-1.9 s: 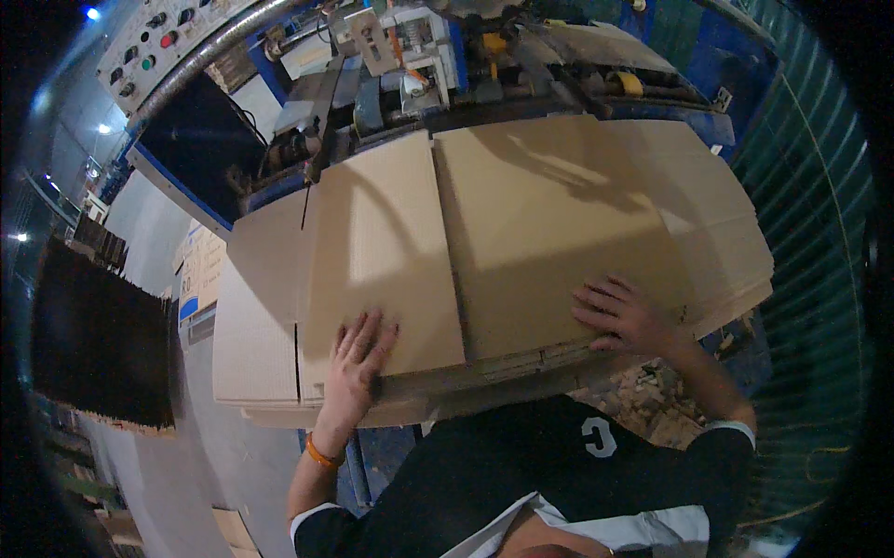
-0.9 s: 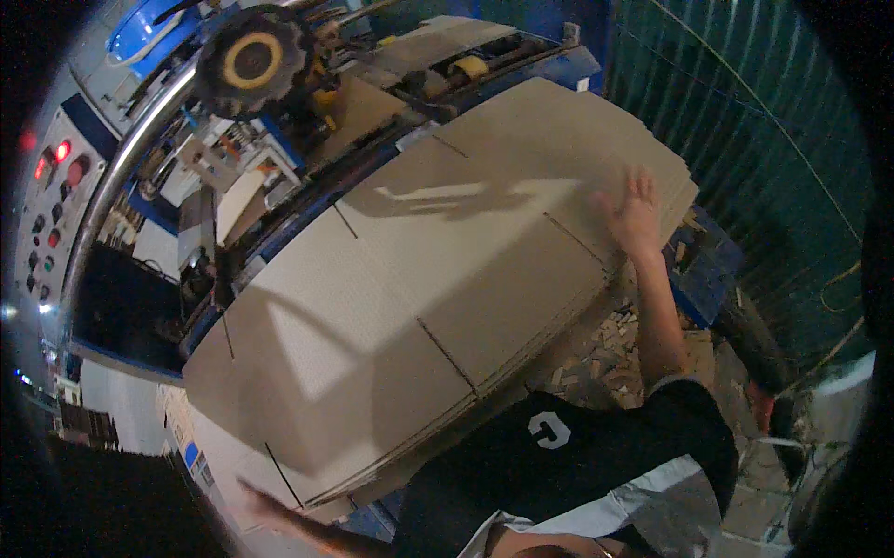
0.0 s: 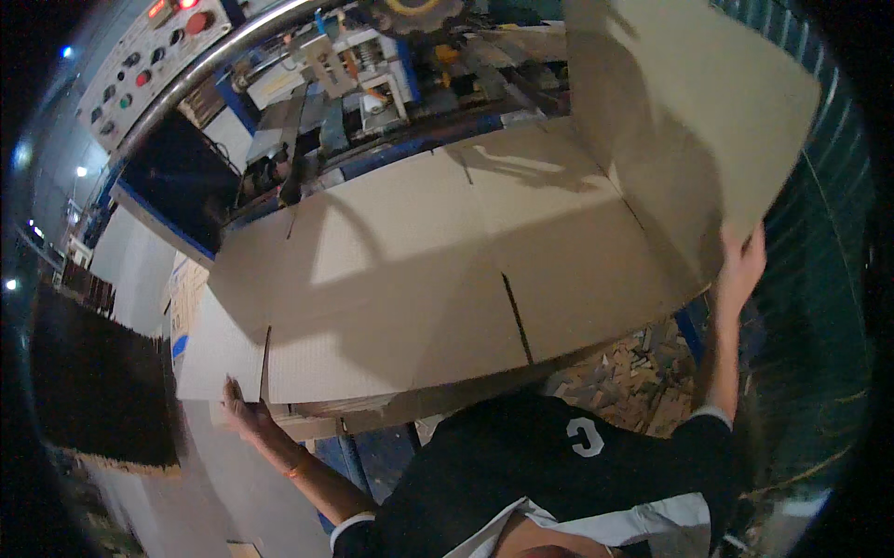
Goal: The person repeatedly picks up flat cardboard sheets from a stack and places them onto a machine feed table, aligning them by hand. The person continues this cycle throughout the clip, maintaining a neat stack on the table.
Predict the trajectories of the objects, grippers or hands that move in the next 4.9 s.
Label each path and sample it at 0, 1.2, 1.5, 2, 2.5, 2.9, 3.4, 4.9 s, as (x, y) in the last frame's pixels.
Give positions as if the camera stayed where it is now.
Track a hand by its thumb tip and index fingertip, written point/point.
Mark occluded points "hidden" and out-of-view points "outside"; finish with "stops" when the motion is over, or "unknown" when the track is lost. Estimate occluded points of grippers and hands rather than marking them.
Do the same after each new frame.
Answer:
slotted brown cardboard sheet: (482, 251) (430, 171) (431, 154) (454, 78) hidden hidden hidden hidden
slotted brown cardboard sheet: hidden (474, 254) (474, 254) (471, 234) (475, 245) (475, 260) (454, 238) hidden
slotted brown cardboard sheet: hidden hidden hidden hidden hidden hidden (472, 347) (482, 231)
left hand: (224, 386)/(222, 381) (337, 253)/(340, 221) (295, 270)/(270, 243) (235, 381)/(209, 392) (218, 396)/(216, 393) (317, 387)/(310, 361) (347, 360)/(354, 318) (174, 384)/(154, 376)
right hand: (722, 228)/(734, 207) (542, 209)/(540, 175) (579, 204)/(587, 169) (698, 238)/(712, 234) (745, 168)/(757, 144) (606, 349)/(589, 330) (583, 305)/(568, 267) (679, 219)/(701, 214)

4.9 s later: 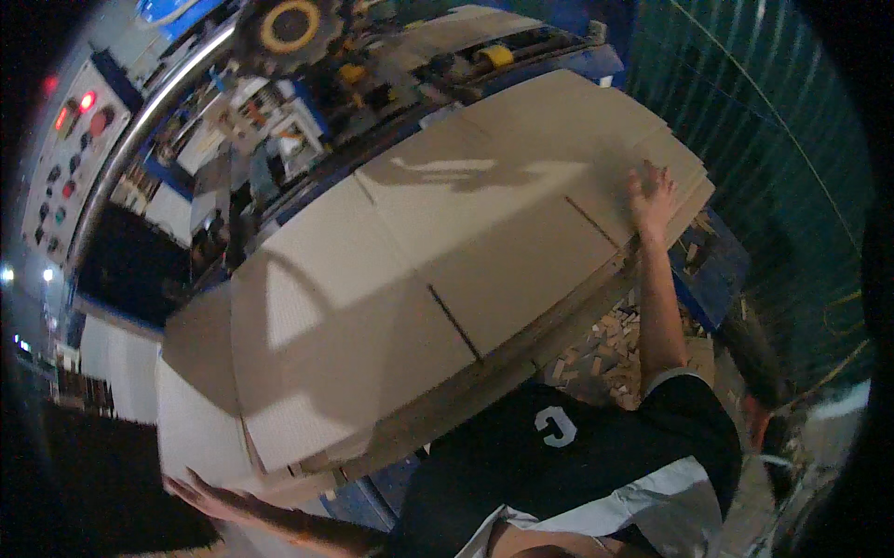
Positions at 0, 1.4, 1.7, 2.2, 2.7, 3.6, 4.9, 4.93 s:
slotted brown cardboard sheet: (412, 258) (379, 245) (349, 198) (349, 124) hidden hidden hidden hidden
slotted brown cardboard sheet: hidden (449, 332) (449, 332) (421, 254) (415, 264) (403, 289) (383, 66) (383, 66)
left hand: (183, 472)/(164, 470) (319, 388)/(310, 349) (286, 307)/(274, 270) (231, 438)/(204, 444) (218, 474)/(206, 480) (338, 438)/(335, 407) (240, 461)/(212, 472) (244, 462)/(216, 474)
right hand: (629, 175)/(651, 163) (534, 256)/(509, 216) (471, 198)/(466, 169) (621, 197)/(648, 177) (666, 143)/(674, 136) (567, 329)/(542, 322) (624, 207)/(648, 188) (622, 205)/(645, 186)

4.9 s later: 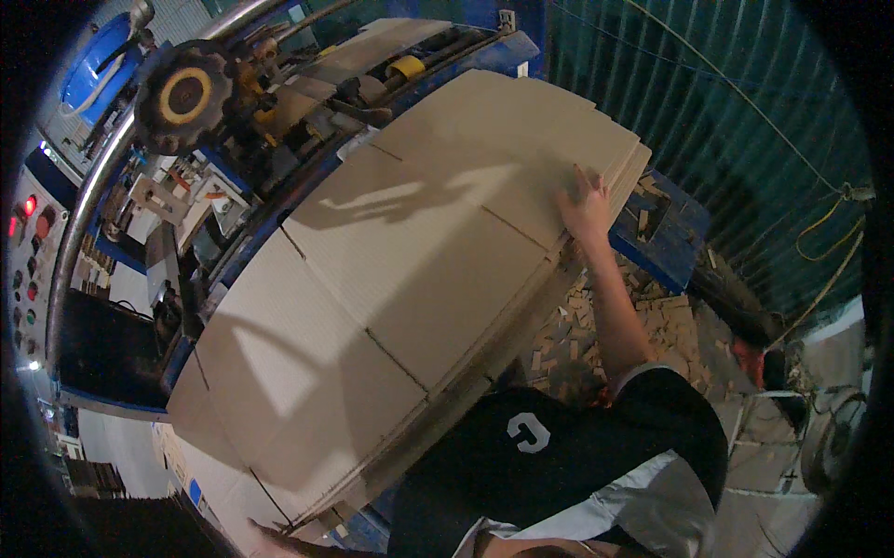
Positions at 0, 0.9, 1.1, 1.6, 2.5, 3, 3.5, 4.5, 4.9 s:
slotted brown cardboard sheet: (363, 293) (341, 295) (352, 321) (365, 328) (293, 205) (283, 120) hidden hidden hidden
slotted brown cardboard sheet: hidden hidden hidden hidden (369, 297) (362, 295) (342, 324) (320, 282) (281, 229)
left hand: (251, 519)/(229, 534) (197, 521)/(193, 514) (205, 522)/(195, 515) (353, 476)/(346, 445) (240, 352)/(210, 323) (248, 521)/(236, 536) (227, 526)/(227, 517) (296, 426)/(274, 392) (241, 342)/(221, 314)
right hand: (556, 193)/(578, 168) (606, 98)/(602, 96) (622, 87)/(617, 73) (533, 339)/(507, 347) (382, 217)/(378, 178) (581, 171)/(604, 154) (618, 123)/(627, 89) (462, 278)/(429, 242) (377, 225)/(369, 188)

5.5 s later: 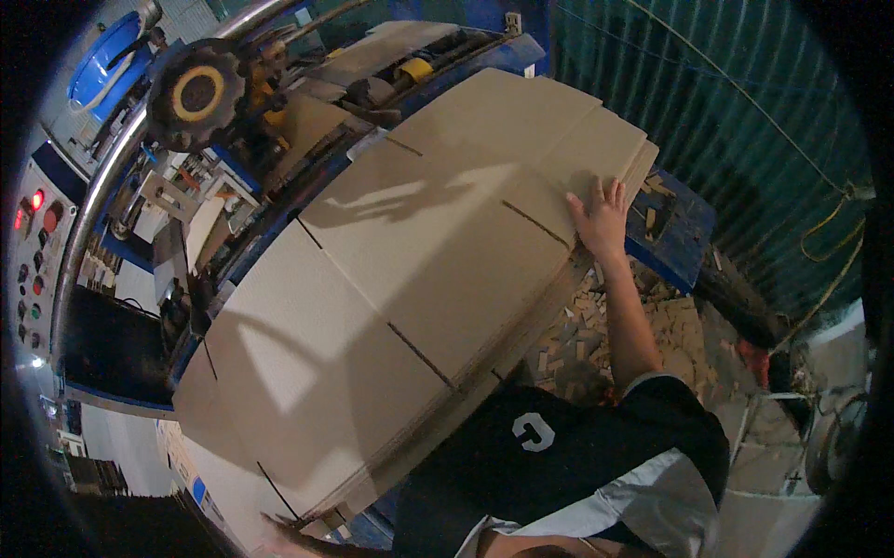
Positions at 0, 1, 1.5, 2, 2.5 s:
slotted brown cardboard sheet: (377, 286) (377, 324) (366, 321) (324, 264) (326, 255)
left hand: (258, 516)/(236, 526) (238, 527)/(235, 522) (342, 475)/(332, 443) (271, 405)/(252, 370) (281, 401)/(260, 366)
right hand: (569, 196)/(600, 178) (637, 184)/(644, 149) (537, 338)/(508, 332) (460, 275)/(429, 245) (462, 243)/(440, 217)

